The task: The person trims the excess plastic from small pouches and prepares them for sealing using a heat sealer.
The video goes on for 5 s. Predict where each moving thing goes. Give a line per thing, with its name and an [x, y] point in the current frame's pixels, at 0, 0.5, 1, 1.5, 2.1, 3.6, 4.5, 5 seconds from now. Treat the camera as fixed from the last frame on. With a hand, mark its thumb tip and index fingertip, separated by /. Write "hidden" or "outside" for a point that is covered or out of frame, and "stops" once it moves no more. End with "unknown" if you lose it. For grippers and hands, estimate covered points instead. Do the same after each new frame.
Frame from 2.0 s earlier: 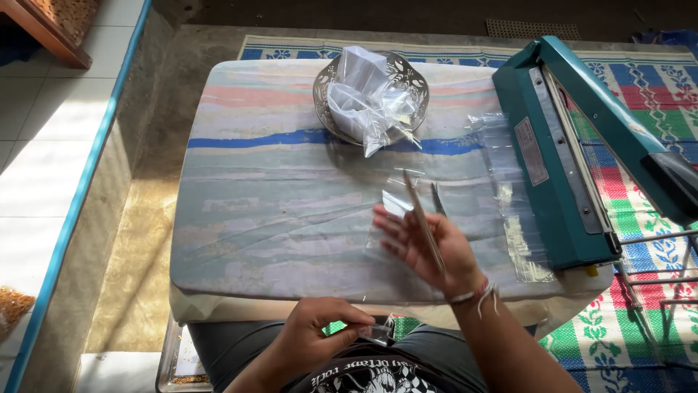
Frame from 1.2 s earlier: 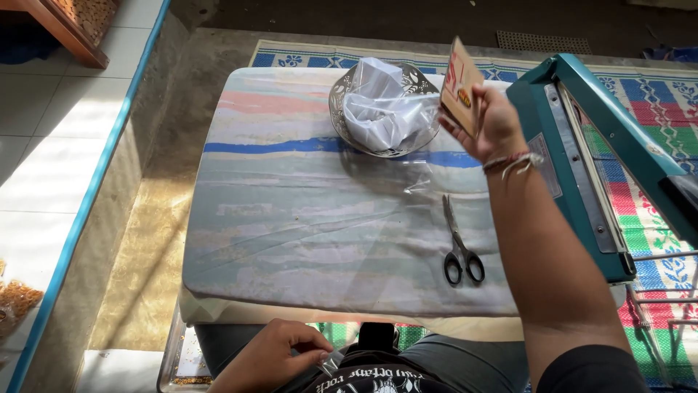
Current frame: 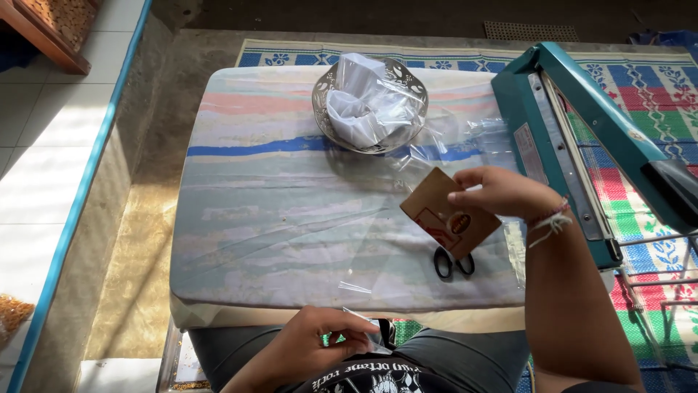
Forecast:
brown cardboard template with sticker: [448, 214] [389, 251] [373, 277] [365, 288] [391, 278] [387, 326] [380, 332] [380, 329]
long clear plastic strip: [387, 213] [404, 193] [396, 202] [393, 206] [398, 199] [380, 218] stops
left hand: [366, 346]/[379, 330] [387, 309]/[385, 307] [364, 275]/[366, 274] [361, 259]/[349, 236] [344, 291]/[375, 328] [386, 291]/[389, 282] [376, 284]/[382, 286] [376, 285]/[381, 286]
right hand: [449, 198]/[450, 203] [405, 250]/[396, 230] [387, 269]/[372, 251] [369, 291]/[366, 257] [403, 281]/[399, 251] [395, 298]/[388, 278] [390, 291]/[386, 294] [395, 279]/[395, 296]

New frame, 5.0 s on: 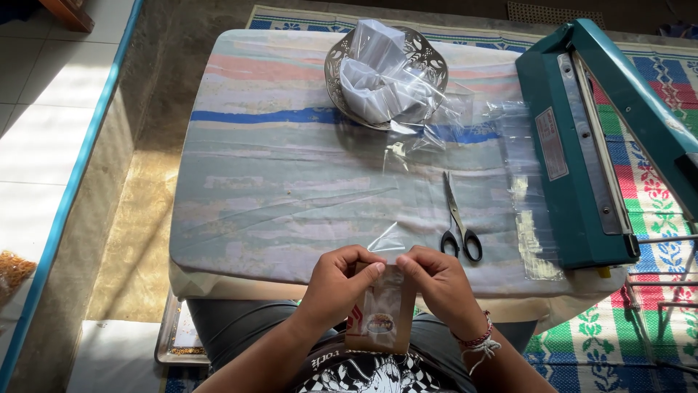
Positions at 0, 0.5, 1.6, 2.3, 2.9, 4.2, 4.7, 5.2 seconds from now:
black-handled scissors: [456, 221] [456, 221] [457, 220] [468, 283] [451, 294] [445, 297] [439, 299] [432, 301]
long clear plastic strip: [393, 196] [389, 197] [386, 197] [408, 206] [409, 210] stops
left hand: [381, 265]/[386, 266] [377, 259]/[383, 268] [379, 267]/[387, 267] [378, 271]/[381, 272] [382, 275]/[382, 274] [389, 283]/[397, 276] [388, 287]/[396, 286] [395, 292]/[401, 291]
right hand: [400, 260]/[399, 278] [395, 265]/[399, 277] [454, 251]/[468, 235] [477, 322]/[468, 285] [462, 324]/[454, 299] [461, 328]/[445, 300] [456, 332]/[441, 304] [450, 332]/[433, 307]

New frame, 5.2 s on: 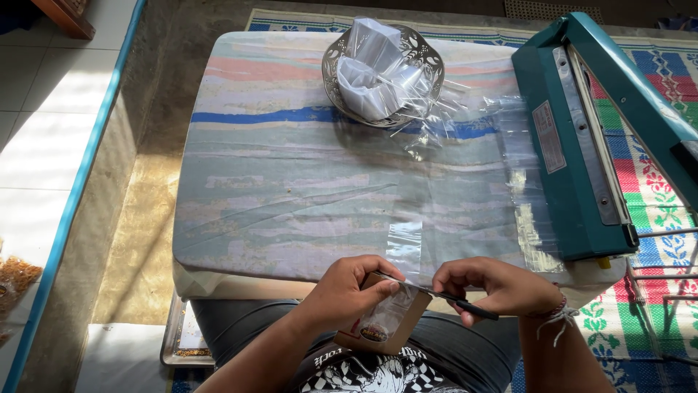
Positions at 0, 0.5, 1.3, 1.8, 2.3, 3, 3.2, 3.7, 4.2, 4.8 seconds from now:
brown cardboard template with sticker: [386, 314] [387, 317] [387, 313] [375, 280] [385, 258] [367, 247] [368, 251] [369, 253] [368, 254] [382, 267]
black-handled scissors: [434, 294] [426, 294] [426, 286] [457, 217] [472, 200] stops
long clear plastic strip: [408, 210] [409, 210] [416, 209] [412, 179] [412, 179] [412, 179] [412, 179] [412, 179] [412, 179] [414, 185]
short clear plastic pouch: hidden hidden hidden [379, 283] [394, 258] [552, 221] [534, 178] [522, 118] [517, 133] [520, 138]
left hand: [397, 285]/[403, 284] [400, 286]/[406, 284] [403, 287]/[412, 279] [370, 234]/[374, 233] [355, 230]/[368, 220] [335, 218]/[347, 212] [334, 223]/[348, 216] [335, 223]/[347, 217] [336, 226]/[350, 220] [370, 246]/[380, 242]
right hand: [452, 324]/[435, 300] [439, 319]/[424, 301] [431, 312]/[414, 283] [450, 244]/[464, 231] [416, 259]/[410, 240] [568, 223]/[553, 227] [539, 178]/[564, 171] [526, 135]/[519, 134] [499, 156]/[508, 148] [390, 273]/[387, 250]

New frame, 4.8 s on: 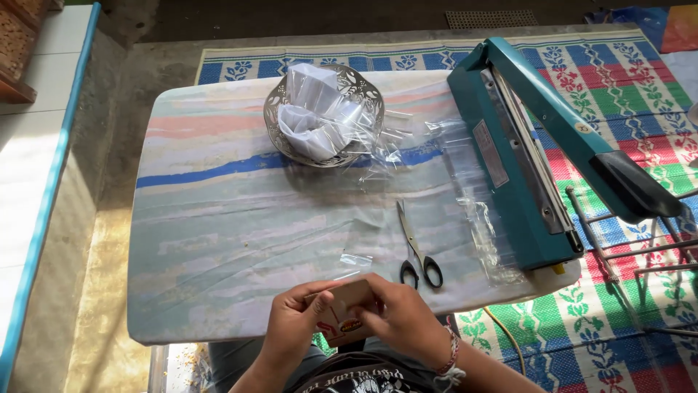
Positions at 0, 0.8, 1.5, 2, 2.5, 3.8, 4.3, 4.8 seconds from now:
brown cardboard template with sticker: [346, 312] [366, 270] [358, 302] [376, 296] [381, 318] [365, 324] [358, 327] [356, 327]
long clear plastic strip: [366, 224] [367, 203] [369, 210] [374, 211] [376, 216] [359, 218] stops
left hand: [329, 295]/[341, 286] [358, 321]/[366, 314] [348, 268]/[332, 239] [326, 290]/[365, 349] [377, 311]/[385, 303] [356, 283]/[364, 276] [352, 280]/[358, 269] [358, 283]/[363, 290]
right hand: [354, 317]/[349, 294] [378, 264]/[374, 239] [360, 285]/[353, 269] [388, 278]/[380, 260] [389, 297]/[378, 277] [371, 310]/[363, 290] [375, 281]/[369, 288] [380, 281]/[370, 292]

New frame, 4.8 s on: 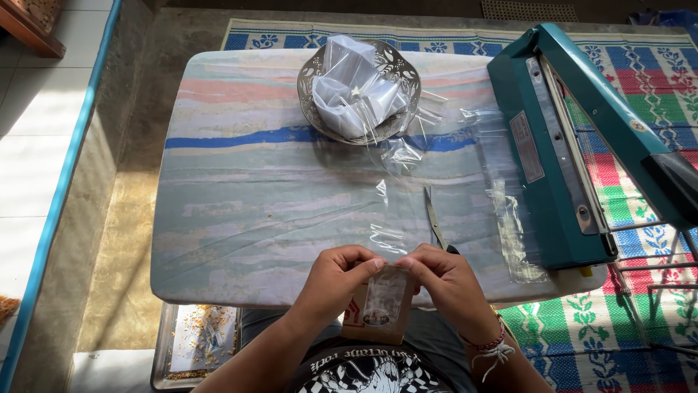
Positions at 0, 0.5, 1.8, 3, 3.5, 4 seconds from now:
black-handled scissors: [437, 231] [437, 231] [437, 231] [445, 238] [450, 263] [446, 280]
left hand: [383, 261]/[387, 269] [377, 259]/[390, 265] [389, 268]/[394, 265] [371, 254]/[373, 256] [375, 259]/[381, 257] [380, 265]/[387, 265]
right hand: [405, 262]/[392, 272] [401, 263]/[397, 274] [396, 265]/[393, 273] [441, 272]/[456, 250] [458, 301]/[450, 276] [465, 309]/[453, 287]

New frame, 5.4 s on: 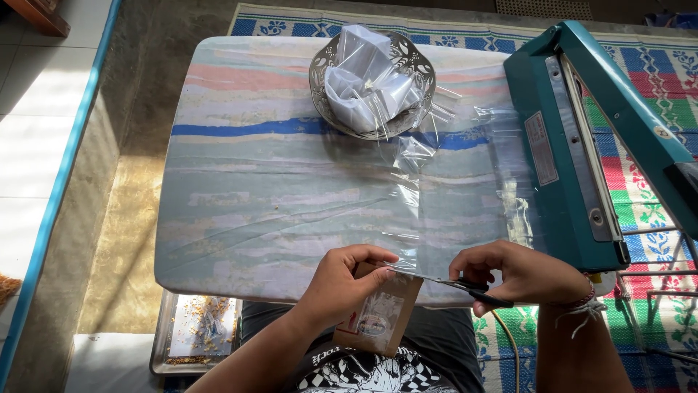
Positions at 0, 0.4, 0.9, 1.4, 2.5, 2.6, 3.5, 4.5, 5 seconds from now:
brown cardboard template with sticker: [377, 312] [378, 311] [380, 317] [381, 319] [384, 320] [384, 320] [385, 324] [390, 322] [374, 291]
black-handled scissors: [450, 284] [447, 283] [440, 288] [434, 292] [439, 297] [438, 297] [431, 299] [423, 294] [451, 225]
left hand: [392, 273]/[398, 261] [392, 273]/[398, 264] [397, 280]/[400, 274] [401, 285]/[404, 279] [407, 290]/[408, 285] [406, 290]/[407, 284] [407, 299]/[409, 286] [410, 294]/[416, 284] [379, 251]/[376, 244]
right hand: [467, 316]/[453, 288] [463, 313]/[448, 286] [456, 320]/[440, 292] [454, 323]/[436, 292] [463, 326]/[440, 299] [462, 326]/[440, 298] [450, 328]/[432, 301] [435, 323]/[420, 295] [444, 259]/[460, 248]

